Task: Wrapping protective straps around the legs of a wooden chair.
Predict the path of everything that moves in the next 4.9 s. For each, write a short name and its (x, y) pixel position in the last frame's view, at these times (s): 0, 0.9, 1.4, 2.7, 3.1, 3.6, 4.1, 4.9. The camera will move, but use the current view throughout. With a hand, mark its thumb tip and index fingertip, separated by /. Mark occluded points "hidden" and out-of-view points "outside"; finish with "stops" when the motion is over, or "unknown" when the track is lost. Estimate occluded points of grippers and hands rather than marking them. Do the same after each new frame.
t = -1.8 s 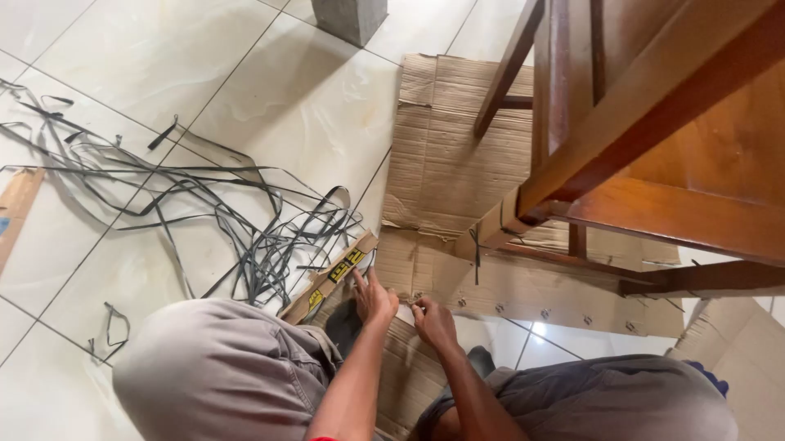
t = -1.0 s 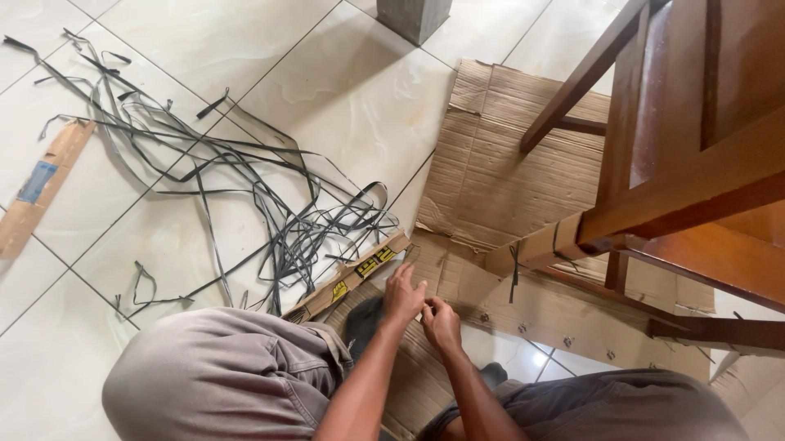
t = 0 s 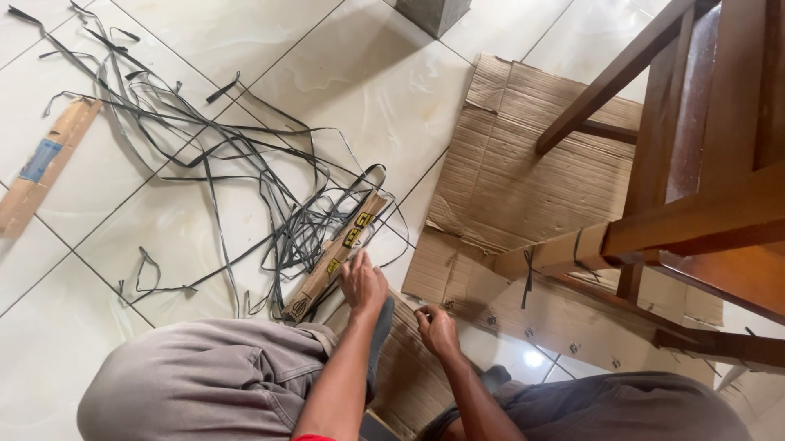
short black strap: (418, 310) (477, 269) (457, 309) (436, 309) (455, 298) (469, 292) (477, 328) (523, 299)
left hand: (374, 271)/(366, 256) (470, 279)/(470, 266) (413, 290)/(412, 295) (455, 282)/(457, 267) (454, 340)/(458, 334) (464, 345)/(472, 335) (476, 334)/(483, 327) (515, 280)/(539, 254)
right hand: (419, 314)/(416, 314) (464, 280)/(454, 283) (487, 279)/(479, 279) (470, 266)/(453, 267) (468, 271)/(464, 263) (475, 295)/(466, 302) (525, 320)/(516, 321) (532, 301)/(533, 301)

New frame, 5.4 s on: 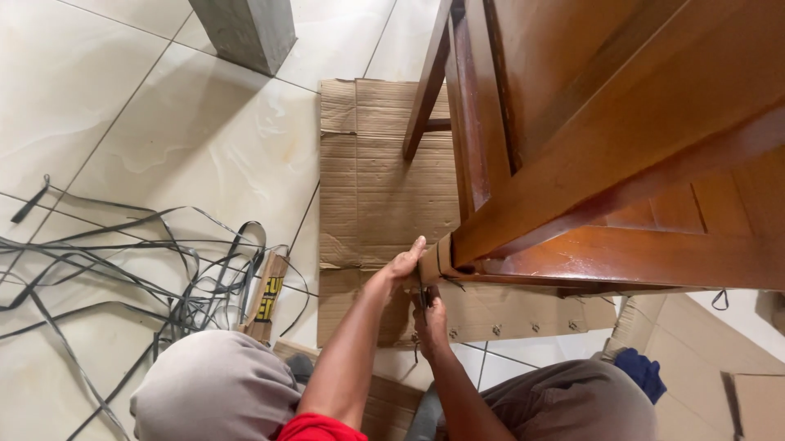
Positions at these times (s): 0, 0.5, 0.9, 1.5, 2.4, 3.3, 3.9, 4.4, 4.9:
short black strap: (422, 300) (420, 294) (420, 299) (416, 286) (395, 282) stops
left hand: (427, 235)/(433, 260) (425, 236)/(427, 255) (425, 236)/(430, 254) (397, 255)/(398, 256) (403, 307)/(404, 304) (403, 313)/(406, 309) (399, 314)/(404, 308) (397, 314)/(407, 310) (394, 307)/(401, 299)
right hand: (410, 290)/(414, 294) (423, 293)/(423, 280) (453, 299)/(455, 288) (434, 292)/(437, 284) (406, 315)/(404, 320) (416, 306)/(418, 300) (414, 290)/(415, 299) (416, 300)/(417, 304) (411, 301)/(412, 302)

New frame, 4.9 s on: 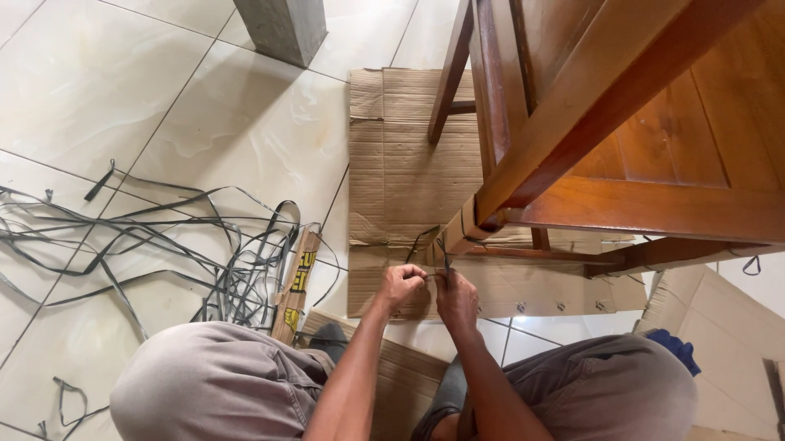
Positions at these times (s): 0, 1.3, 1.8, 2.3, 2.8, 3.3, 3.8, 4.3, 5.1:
short black strap: (417, 257) (419, 254) (424, 245) (430, 247) (433, 248) (435, 249) (414, 258) (410, 261) (415, 251)
left hand: (421, 283)/(428, 277) (424, 277)/(425, 275) (415, 246)/(417, 246) (418, 242)/(423, 240) (418, 243)/(422, 241) (421, 242)/(423, 241) (436, 280)/(441, 280) (442, 282)/(442, 283) (433, 274)/(437, 279)
right hand: (437, 277)/(438, 278) (440, 274)/(441, 276) (452, 284)/(450, 281) (442, 292)/(436, 290) (446, 304)/(443, 292) (452, 308)/(442, 295) (443, 308)/(437, 298) (450, 277)/(451, 278) (443, 265)/(440, 261)

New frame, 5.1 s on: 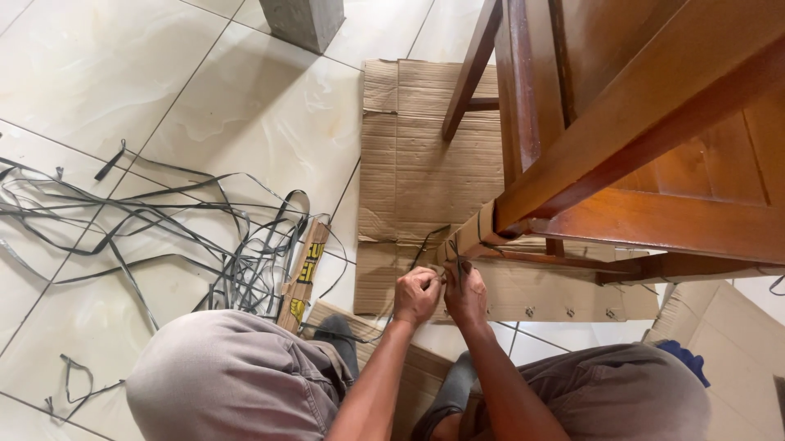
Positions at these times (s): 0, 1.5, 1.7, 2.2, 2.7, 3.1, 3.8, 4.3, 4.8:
short black strap: (420, 255) (424, 242) (424, 243) (427, 243) (426, 245) (430, 243) (436, 245) stops
left hand: (437, 279)/(440, 285) (441, 257)/(442, 262) (441, 256)/(442, 262) (442, 258)/(441, 260) (442, 269)/(442, 264) (432, 257)/(436, 257) (439, 249)/(438, 249) stops
right hand: (448, 270)/(444, 266) (445, 269)/(452, 272) (445, 269)/(449, 267) (447, 270)/(446, 269) (446, 272)/(443, 269) (449, 273)/(451, 278) (453, 283)/(454, 283) (447, 295)/(444, 290) (450, 304)/(445, 300)

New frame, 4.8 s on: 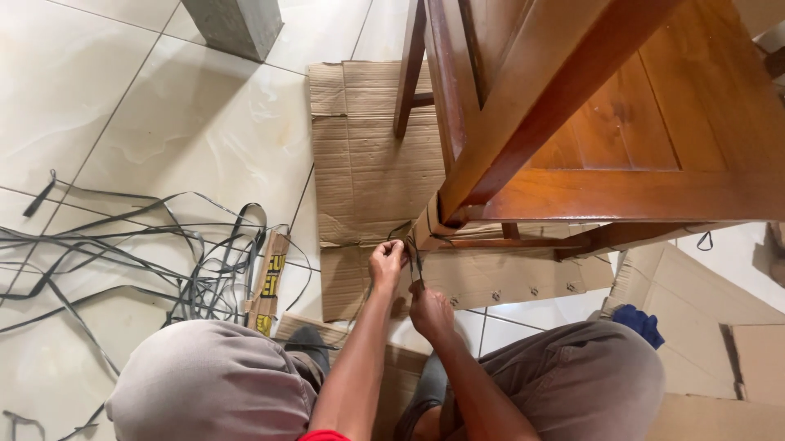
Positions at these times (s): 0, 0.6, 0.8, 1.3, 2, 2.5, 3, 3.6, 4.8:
wooden chair: (570, 123) (570, 123) (570, 123) (570, 123) (585, 118) (611, 120) (593, 119) (561, 105) (562, 130)
short black strap: (400, 243) (384, 259) (380, 263) (387, 257) (360, 282) stops
left hand: (401, 243)/(399, 242) (406, 280)/(403, 275) (405, 287)/(403, 283) (403, 272)/(400, 259) (427, 229)/(434, 211) (547, 242)/(485, 180) (537, 221)/(518, 160) (489, 164)/(478, 137) (351, 250)/(348, 248)
right hand: (416, 296)/(411, 293) (420, 303)/(413, 303) (424, 300)/(419, 299) (445, 282)/(444, 272) (484, 256)/(487, 240) outside/(784, 247) outside/(762, 222) outside/(740, 239) (506, 282)/(501, 266)

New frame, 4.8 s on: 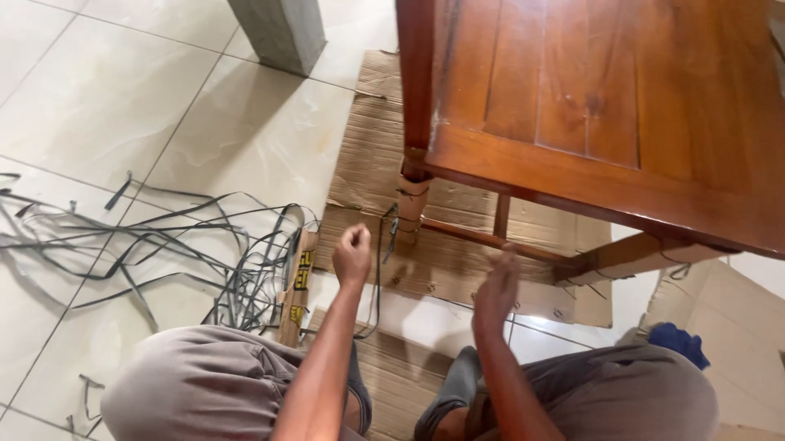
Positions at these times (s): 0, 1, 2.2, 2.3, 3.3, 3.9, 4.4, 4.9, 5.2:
folded cardboard strip with yellow label: (298, 287) (317, 259) (496, 269) (504, 269) (505, 271) (507, 260) (499, 254) stops
left hand: (366, 232)/(365, 230) (318, 262)/(321, 258) (465, 298)/(456, 266) (465, 298)/(470, 259) (496, 313)/(485, 301) (459, 262)/(464, 241) (459, 250)/(463, 241) (452, 255)/(458, 249) (450, 264)/(457, 253)
right hand: (506, 261)/(504, 246) (412, 276)/(407, 275) (507, 272)/(517, 282) (516, 271)/(527, 280) (511, 291)/(506, 272) (523, 280)/(513, 264) (515, 269)/(511, 254) (532, 275)/(535, 270) (539, 284)/(535, 283)

